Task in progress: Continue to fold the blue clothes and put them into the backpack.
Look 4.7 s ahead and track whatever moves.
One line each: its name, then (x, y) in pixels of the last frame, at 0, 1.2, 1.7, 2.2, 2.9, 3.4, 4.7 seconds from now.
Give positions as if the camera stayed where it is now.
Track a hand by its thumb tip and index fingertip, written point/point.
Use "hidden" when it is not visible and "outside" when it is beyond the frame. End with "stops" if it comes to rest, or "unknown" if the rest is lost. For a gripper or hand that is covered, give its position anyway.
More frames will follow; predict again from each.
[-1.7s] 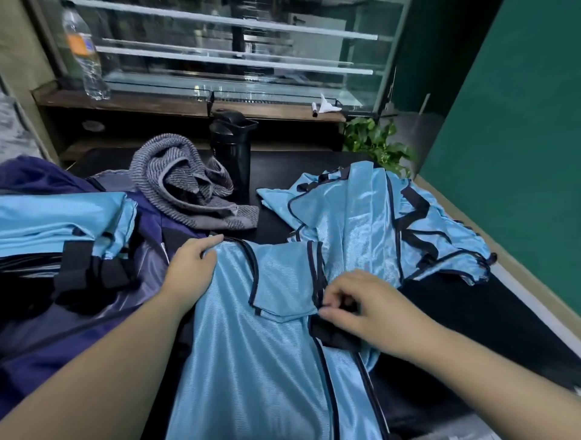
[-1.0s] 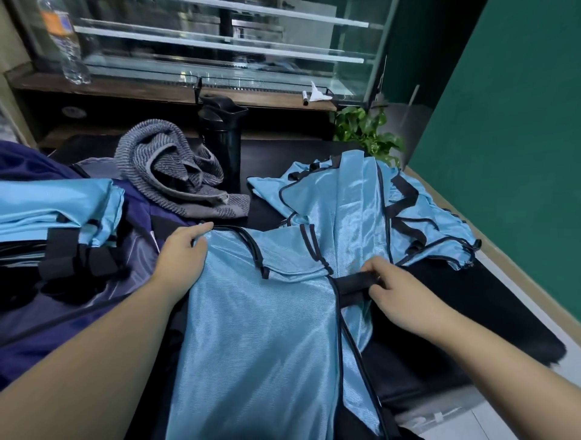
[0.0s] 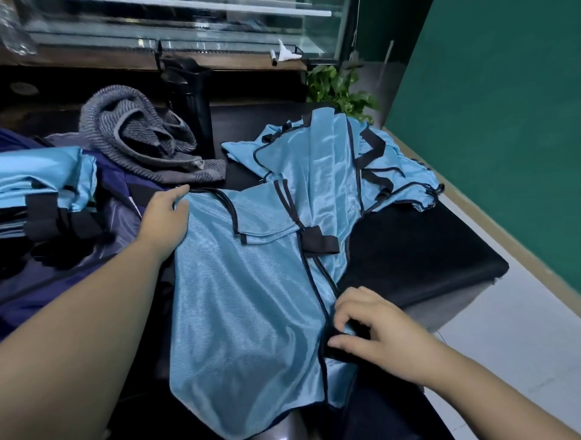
light blue vest with black trim: (250, 304) (254, 303) (258, 294) (258, 289) (257, 284) (258, 275) (272, 329)
left hand: (184, 198)/(184, 184) (184, 199)/(185, 185) (184, 198)/(184, 184) (193, 199)/(201, 194) (190, 199)/(193, 187) (204, 200)/(179, 202) (299, 319)/(293, 264)
right hand: (324, 345)/(337, 337) (299, 255)/(306, 238) (323, 231)/(327, 233) (278, 214)/(271, 207) (256, 225)/(274, 224) (272, 211)/(291, 206) (343, 315)/(343, 284)

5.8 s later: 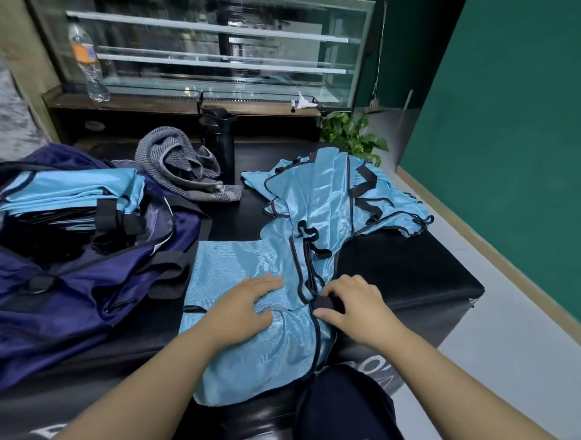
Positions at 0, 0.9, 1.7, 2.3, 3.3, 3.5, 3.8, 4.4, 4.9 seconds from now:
light blue vest with black trim: (263, 322) (265, 324) (264, 312) (254, 287) (252, 286) (245, 293) (239, 301) (241, 310) (250, 296)
left hand: (272, 306)/(288, 277) (293, 293)/(304, 276) (218, 258)/(213, 257) (211, 199)/(205, 202) (209, 326)/(204, 320) (204, 335)/(203, 329) (269, 374)/(246, 364) (170, 336)/(211, 317) (188, 349)/(214, 305)
right hand: (311, 307)/(319, 295) (318, 254)/(313, 248) (285, 255)/(297, 248) (295, 211)/(296, 201) (267, 358)/(267, 316) (283, 331)/(272, 321) (292, 300)/(290, 300) (284, 336)/(259, 328) (281, 294)/(278, 313)

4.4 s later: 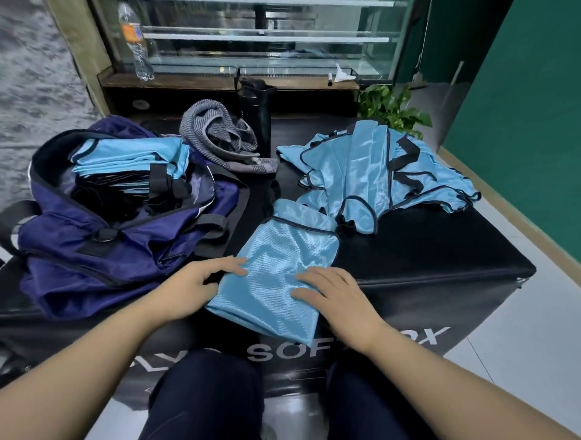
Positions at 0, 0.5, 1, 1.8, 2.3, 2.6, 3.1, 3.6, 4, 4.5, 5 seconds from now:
light blue vest with black trim: (277, 272) (286, 259) (287, 258) (283, 260) (282, 252) (249, 255) (187, 198) (142, 168) (132, 139) (139, 160) (144, 161)
purple duffel backpack: (123, 220) (123, 220) (123, 220) (123, 220) (123, 220) (123, 220) (123, 220) (123, 220) (123, 220) (123, 205) (102, 190)
left hand: (213, 290)/(250, 274) (229, 303)/(254, 263) (250, 245)/(253, 255) (253, 245)/(240, 256) (255, 217)/(238, 222) (245, 210)/(239, 197) (173, 183)/(167, 167) (107, 166)/(95, 154) (91, 127)/(81, 120) (90, 135)/(91, 139) (72, 126)/(95, 108)
right hand: (317, 299)/(294, 289) (316, 259)/(312, 277) (329, 237)/(326, 261) (320, 237)/(320, 253) (280, 208)/(270, 162) (240, 222)/(225, 166) (184, 168)/(195, 157) (184, 156)/(197, 151) (167, 137)/(160, 135) (132, 200)/(122, 158) (139, 189)/(119, 159)

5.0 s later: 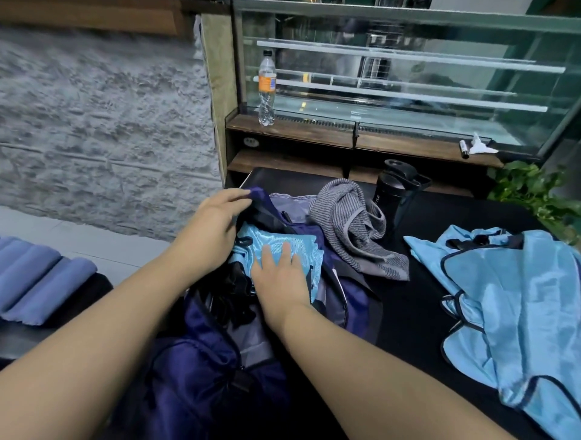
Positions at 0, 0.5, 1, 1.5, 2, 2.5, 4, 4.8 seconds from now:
light blue vest with black trim: (277, 254) (293, 251) (293, 254) (290, 253) (279, 244) stops
purple duffel backpack: (250, 322) (256, 326) (267, 326) (269, 325) (251, 335) (238, 332) (266, 332) (253, 331)
left hand: (224, 218)/(248, 199) (241, 277)/(256, 257) (249, 335)/(264, 267) (265, 310)/(287, 249) (211, 295)/(224, 238) (178, 278)/(205, 255) (244, 365)/(209, 349) outside/(427, 387)
right hand: (266, 287)/(253, 248) (265, 283)/(257, 248) (332, 287)/(341, 277) (330, 257)/(340, 266) (273, 304)/(253, 295) (246, 273)/(234, 266) (264, 395)/(283, 372) (484, 411)/(484, 371)

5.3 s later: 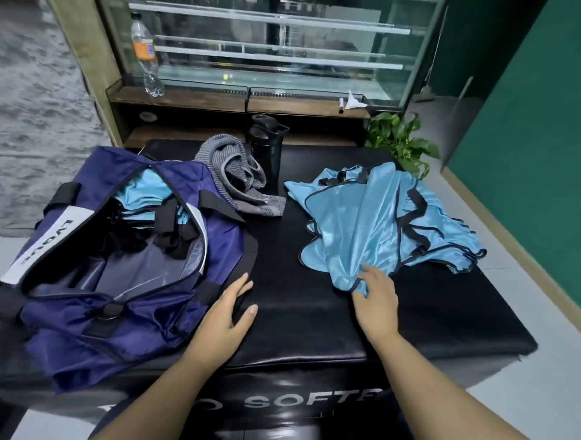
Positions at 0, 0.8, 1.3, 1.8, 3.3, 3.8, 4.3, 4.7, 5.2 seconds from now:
light blue vest with black trim: (374, 227) (316, 278) (305, 299) (296, 333) (300, 331) (310, 329) (298, 388) outside outside
left hand: (256, 306)/(250, 272) (280, 328)/(285, 313) (286, 320)/(283, 312) (337, 335)/(328, 290) (302, 304)/(297, 313) (305, 271)/(275, 293) (359, 341)/(364, 335) outside unknown
right hand: (356, 290)/(353, 279) (319, 305)/(305, 293) (321, 311)/(332, 327) (375, 310)/(355, 309) (375, 314)/(375, 322) (409, 253)/(409, 262) (367, 327)/(362, 318) outside unknown

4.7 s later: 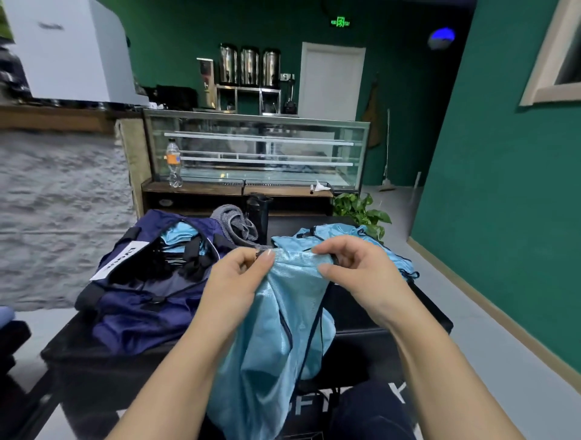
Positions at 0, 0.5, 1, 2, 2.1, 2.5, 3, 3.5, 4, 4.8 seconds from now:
light blue vest with black trim: (272, 340) (286, 378) (304, 430) (310, 401) (311, 409) (306, 421) (307, 392) (328, 394) (326, 419) (326, 418)
left hand: (273, 249)/(273, 266) (285, 267)/(292, 249) (263, 274)/(251, 281) (272, 276)/(286, 270) (282, 278)/(292, 265) (287, 327)/(275, 206) (255, 315)/(251, 214) (298, 269)/(314, 249) (280, 278)/(303, 239) (268, 270)/(276, 235)
right hand: (311, 267)/(307, 250) (360, 257)/(339, 256) (383, 259)/(365, 266) (327, 252)/(314, 243) (323, 256)/(305, 253) (318, 255)/(290, 328) (355, 274)/(367, 277) (362, 315)/(306, 264) (354, 307)/(323, 296) (333, 288)/(332, 255)

